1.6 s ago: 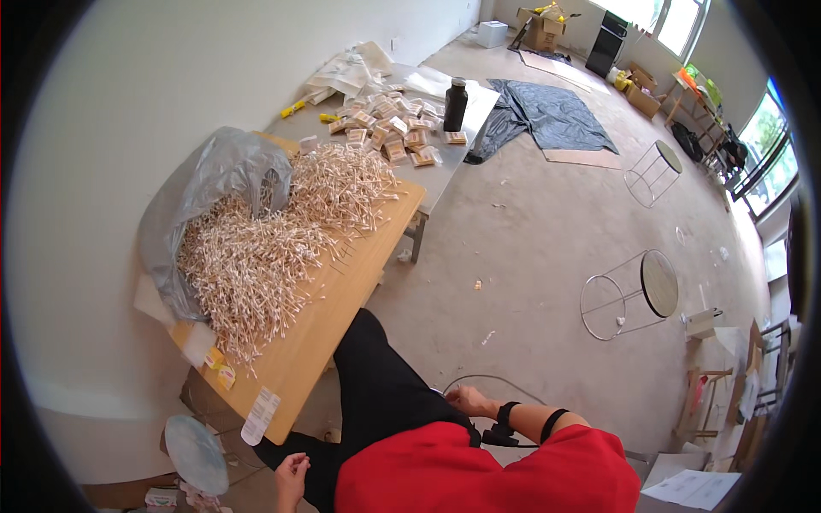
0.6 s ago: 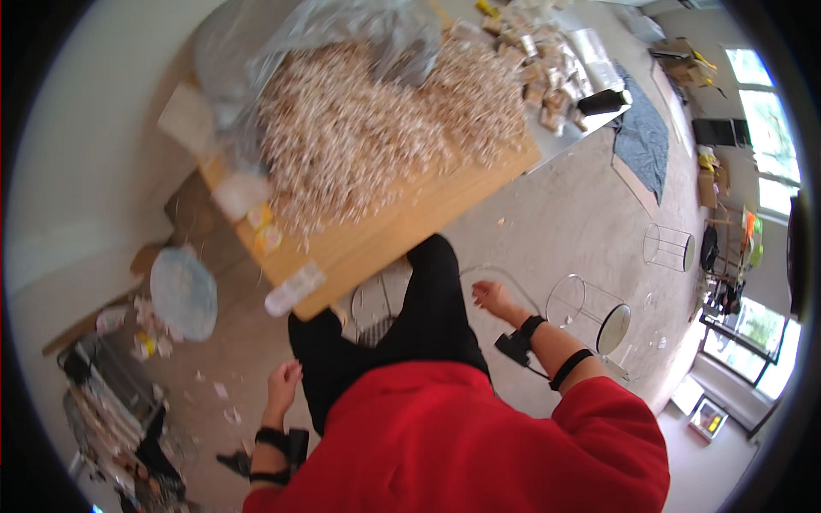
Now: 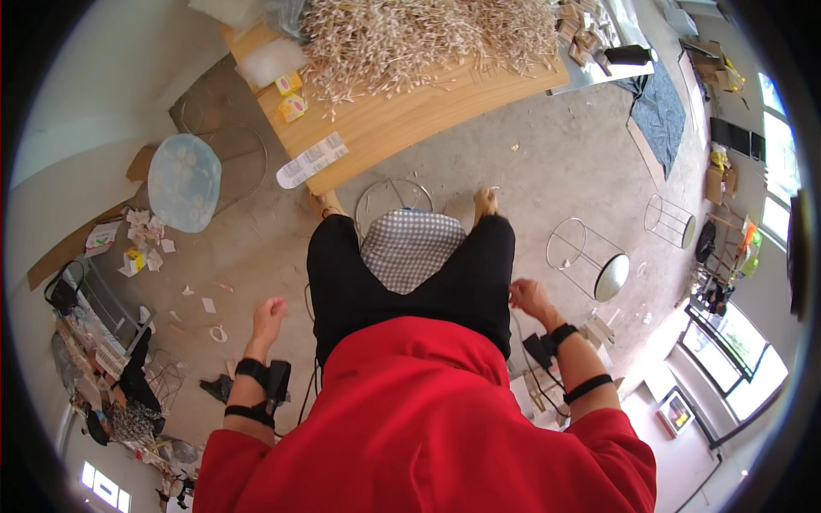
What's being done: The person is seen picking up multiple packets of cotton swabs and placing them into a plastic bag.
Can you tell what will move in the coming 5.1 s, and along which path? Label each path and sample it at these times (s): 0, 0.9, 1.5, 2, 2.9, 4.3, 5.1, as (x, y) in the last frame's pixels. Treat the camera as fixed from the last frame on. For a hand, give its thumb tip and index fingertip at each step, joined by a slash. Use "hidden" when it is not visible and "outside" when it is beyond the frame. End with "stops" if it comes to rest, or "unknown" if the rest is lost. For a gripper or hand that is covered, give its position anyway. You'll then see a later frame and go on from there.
stool with checkered cushion: (409, 246) (411, 253) (583, 263) (613, 262) (619, 238) (636, 267) (614, 212)
left hand: (284, 304)/(283, 301) (374, 248)/(358, 242) (564, 258)/(544, 245) (582, 264)/(571, 249) (583, 272)/(569, 267) (482, 357)/(473, 350) (625, 288)/(585, 284)
right hand: (510, 286)/(510, 294) (444, 261)/(443, 258) (612, 279)/(598, 269) (647, 265)/(632, 262) (648, 222)/(646, 217) (606, 277)/(604, 259) (688, 215)/(684, 199)

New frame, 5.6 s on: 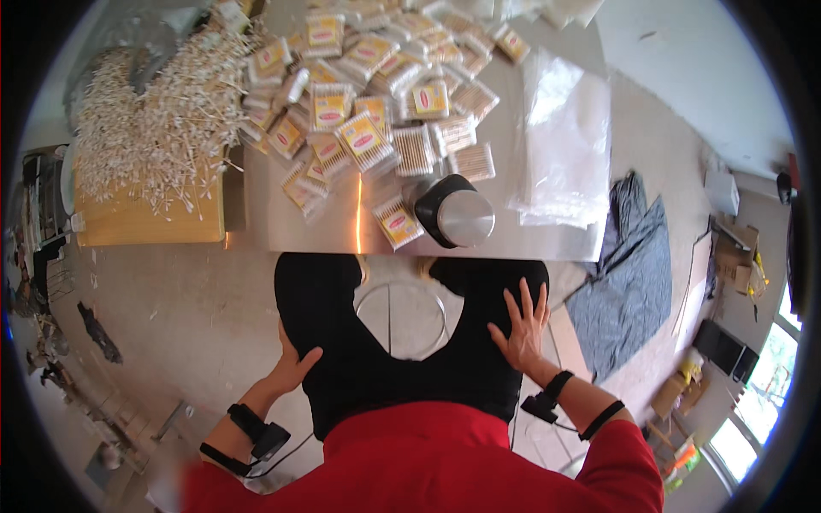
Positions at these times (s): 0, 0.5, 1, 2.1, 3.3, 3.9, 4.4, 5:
stool with checkered cushion: (400, 323) (400, 323) (400, 323) (400, 323) (400, 323) (400, 323) (393, 339) (386, 316)
black bottle with silver cap: (452, 212) (452, 212) (446, 197) (573, 15) stops
cotton swab packet with yellow label: (398, 223) (398, 223) (398, 223) (398, 223) (446, 174) (451, 170) stops
left hand: (319, 350)/(285, 312) (335, 333)/(298, 295) (335, 313)/(287, 278) (312, 312)/(266, 273) (434, 194)/(425, 153) (377, 298)/(379, 286) (335, 343)/(324, 305) (311, 316)/(294, 280)
right hand: (494, 330)/(509, 295) (488, 298)/(529, 261) (421, 216)/(496, 160) (558, 10)/(596, 17) (549, 174)/(572, 165) (410, 332)/(406, 316) (405, 362)/(401, 357) (398, 320)/(400, 314)

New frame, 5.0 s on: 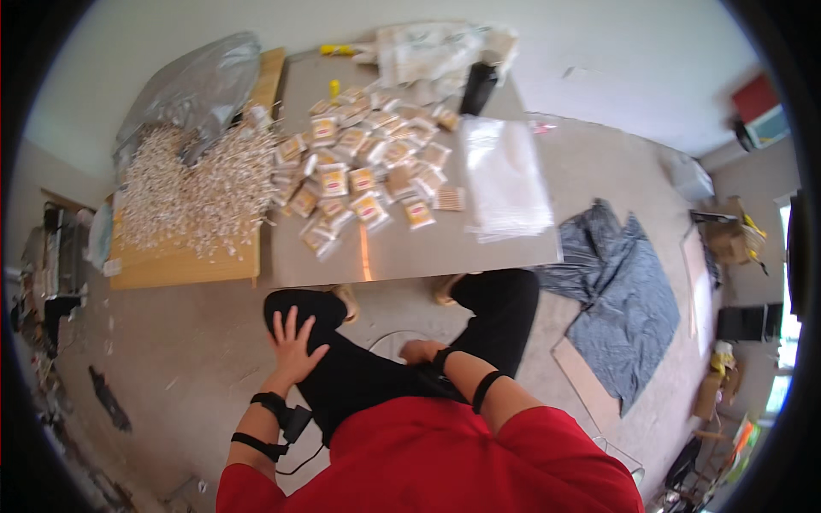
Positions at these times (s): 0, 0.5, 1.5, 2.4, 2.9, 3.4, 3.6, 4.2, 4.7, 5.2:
pile of cotton swab packets: (363, 160) (363, 160) (363, 160) (367, 159) (363, 143) stops
cotton swab packet with yellow label: (418, 213) (418, 213) (418, 213) (418, 213) (388, 191) (420, 196) stops
clear plastic bag: hidden hidden hidden hidden hidden hidden hidden (507, 172) (503, 193) (439, 260)
right hand: (405, 362)/(406, 359) (499, 207)/(511, 203) (504, 210)/(513, 200) (406, 260)/(417, 214) (405, 212)/(414, 178) (444, 242)/(452, 217) (509, 241)/(512, 216) (513, 221)/(516, 219) (499, 216)/(484, 214) (417, 285)/(422, 290)

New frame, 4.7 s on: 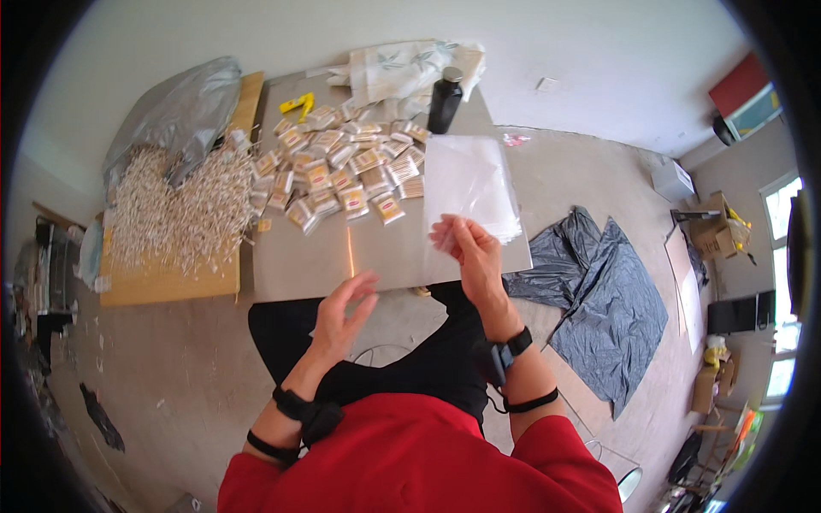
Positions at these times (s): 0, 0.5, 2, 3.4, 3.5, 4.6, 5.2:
clear plastic bag: (462, 199) (397, 268) (304, 262) (378, 257) (378, 257) (365, 185) (394, 57)
left hand: (373, 303)/(370, 277) (363, 301)/(361, 294) (295, 283)/(306, 266) (335, 298)/(344, 290) (334, 297)/(343, 288) (295, 325)/(292, 316) (285, 352)/(270, 335)
right hand: (459, 220)/(445, 220) (380, 290)/(387, 295) (368, 326)/(362, 314) (424, 279)/(424, 266) (426, 278)/(425, 266) (416, 169)/(401, 159) (407, 65)/(417, 62)

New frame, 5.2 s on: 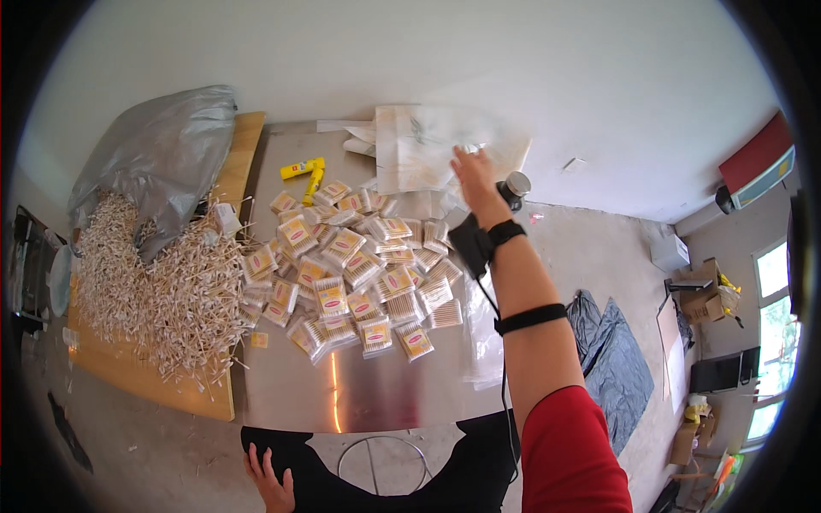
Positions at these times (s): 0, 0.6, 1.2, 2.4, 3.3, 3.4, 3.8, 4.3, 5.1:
clear plastic bag: (443, 144) (454, 156) stops
clear plastic bag: hidden (501, 306) (505, 308) (448, 462) (437, 434) (420, 452) (425, 454) (398, 467) (401, 477)
left hand: (288, 474)/(269, 455) (281, 461)/(265, 442) (279, 457)/(264, 439) (439, 496)/(427, 482) (379, 478)/(379, 470) (356, 478)/(356, 469) (389, 488)/(391, 480) (361, 475)/(359, 469) (368, 469)/(361, 466)
right hand: (451, 151)/(460, 144) (501, 350)/(517, 342) (508, 353)/(507, 351) (441, 466)/(448, 459) (428, 480)/(431, 480) (447, 474)/(451, 475) (450, 483)/(459, 481) (437, 461)/(426, 449) (432, 487)/(420, 468)

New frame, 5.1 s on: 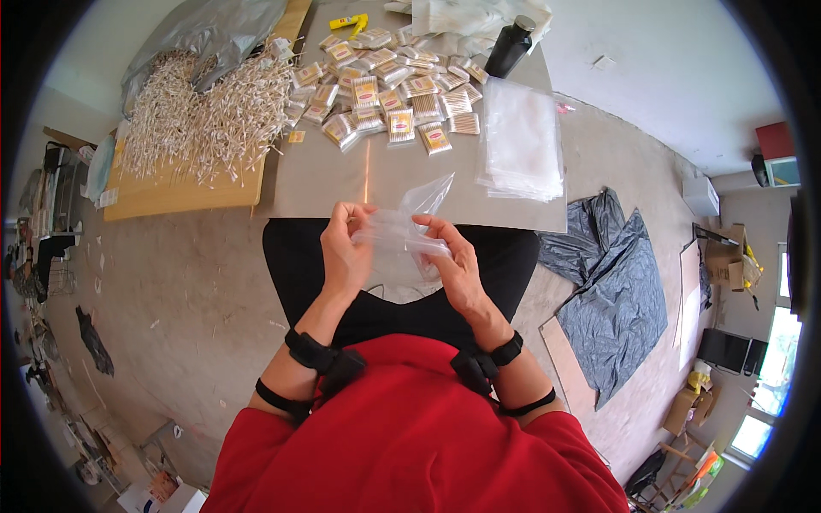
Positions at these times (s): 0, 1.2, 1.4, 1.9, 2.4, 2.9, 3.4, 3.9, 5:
clear plastic bag: (404, 233) (393, 234) (393, 241) (404, 230) (394, 199) (385, 184) (395, 187) (401, 182) (403, 184)
left hand: (373, 219)/(367, 214) (375, 231)/(374, 217) (373, 222)/(373, 216) (381, 243)/(367, 218) (381, 212)/(370, 190) (368, 206)/(361, 190) (375, 216)/(364, 197) (384, 208)/(366, 194) (388, 209)/(374, 204)
right hand: (434, 249)/(423, 218) (413, 243)/(435, 197) (406, 255)/(422, 220) (435, 224)/(439, 209) (392, 213)/(383, 201) (381, 202)/(376, 197) (392, 213)/(384, 191) (399, 205)/(396, 199) (404, 214)/(405, 213)

